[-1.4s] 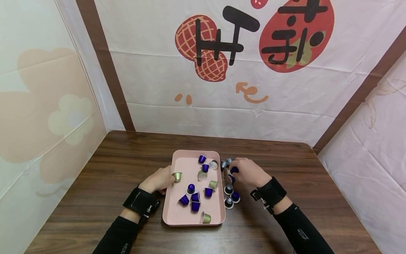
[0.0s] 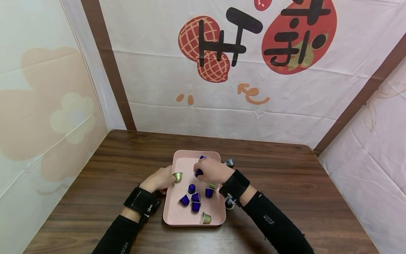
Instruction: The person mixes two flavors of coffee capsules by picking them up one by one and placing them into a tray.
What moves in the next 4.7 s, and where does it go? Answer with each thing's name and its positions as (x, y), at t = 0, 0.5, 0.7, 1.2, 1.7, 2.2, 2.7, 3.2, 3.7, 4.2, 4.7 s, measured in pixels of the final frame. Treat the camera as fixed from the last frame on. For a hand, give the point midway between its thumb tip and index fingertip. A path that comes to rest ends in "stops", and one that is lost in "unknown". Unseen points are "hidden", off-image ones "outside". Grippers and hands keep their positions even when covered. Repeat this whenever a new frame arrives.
blue coffee capsule: (236, 198) (236, 198) (236, 198) (236, 198) (237, 197) (240, 201) (241, 202) (240, 195) (227, 182) (211, 173) (202, 169)
right hand: (188, 175) (192, 175) (199, 176) (217, 186) (228, 197) (229, 200) (229, 203) (230, 195) (216, 182) (200, 176) (191, 170)

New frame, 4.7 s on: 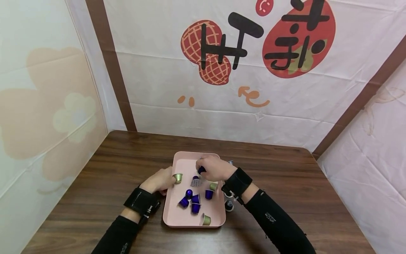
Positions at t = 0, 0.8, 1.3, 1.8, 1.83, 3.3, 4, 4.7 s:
blue coffee capsule: (202, 170) (193, 172) stops
gray-blue coffee capsule: (229, 206) (229, 206) (229, 206) (229, 206) (229, 206) (232, 209) (235, 201) (222, 197)
right hand: (191, 171) (184, 167) (199, 172) (218, 181) (219, 182) (221, 211) (222, 202) (210, 199)

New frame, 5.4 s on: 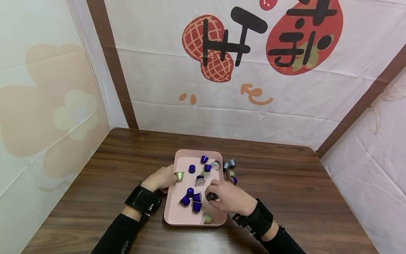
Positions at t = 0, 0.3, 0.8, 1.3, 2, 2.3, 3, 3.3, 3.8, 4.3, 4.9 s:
gray-blue coffee capsule: (231, 191) (231, 191) (231, 191) (231, 191) (232, 194) (233, 196) (236, 193) (231, 185) (217, 176) (206, 171) (200, 165)
right hand: (200, 199) (200, 197) (215, 181) (221, 185) (221, 194) (223, 198) (224, 195) (219, 186) (206, 177) (196, 172) (190, 166)

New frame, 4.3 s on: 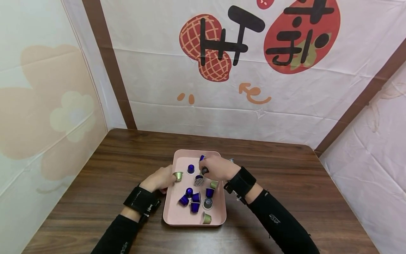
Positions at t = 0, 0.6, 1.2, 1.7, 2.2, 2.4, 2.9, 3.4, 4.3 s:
gray-blue coffee capsule: (205, 171) (199, 165) stops
blue coffee capsule: (232, 179) (232, 179) (232, 179) (232, 179) (231, 180) (233, 182) (238, 183) (241, 181) (230, 170)
right hand: (194, 172) (189, 166) (196, 162) (215, 168) (220, 178) (222, 180) (226, 181) (229, 180) (217, 170)

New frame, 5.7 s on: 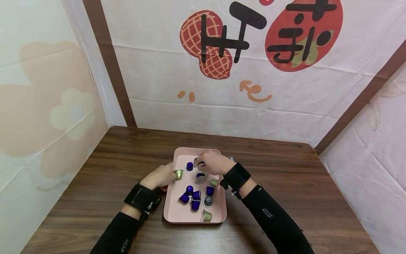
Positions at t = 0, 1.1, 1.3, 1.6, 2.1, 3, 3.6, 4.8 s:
green coffee capsule: hidden hidden hidden hidden (230, 173) (236, 176) (231, 170) (208, 173)
right hand: (189, 167) (211, 167) (214, 168) (218, 170) (220, 172) (225, 175) (219, 169) (196, 173)

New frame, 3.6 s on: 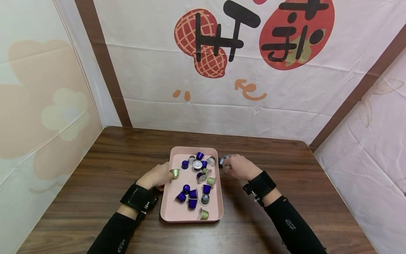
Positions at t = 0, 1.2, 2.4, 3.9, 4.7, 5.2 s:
green coffee capsule: (226, 168) (204, 171) (181, 179) stops
gray-blue coffee capsule: (226, 157) (226, 157) (226, 157) (228, 160) (228, 164) (230, 166)
right hand: (215, 168) (192, 172) (182, 172) (217, 159) (218, 164) (220, 167)

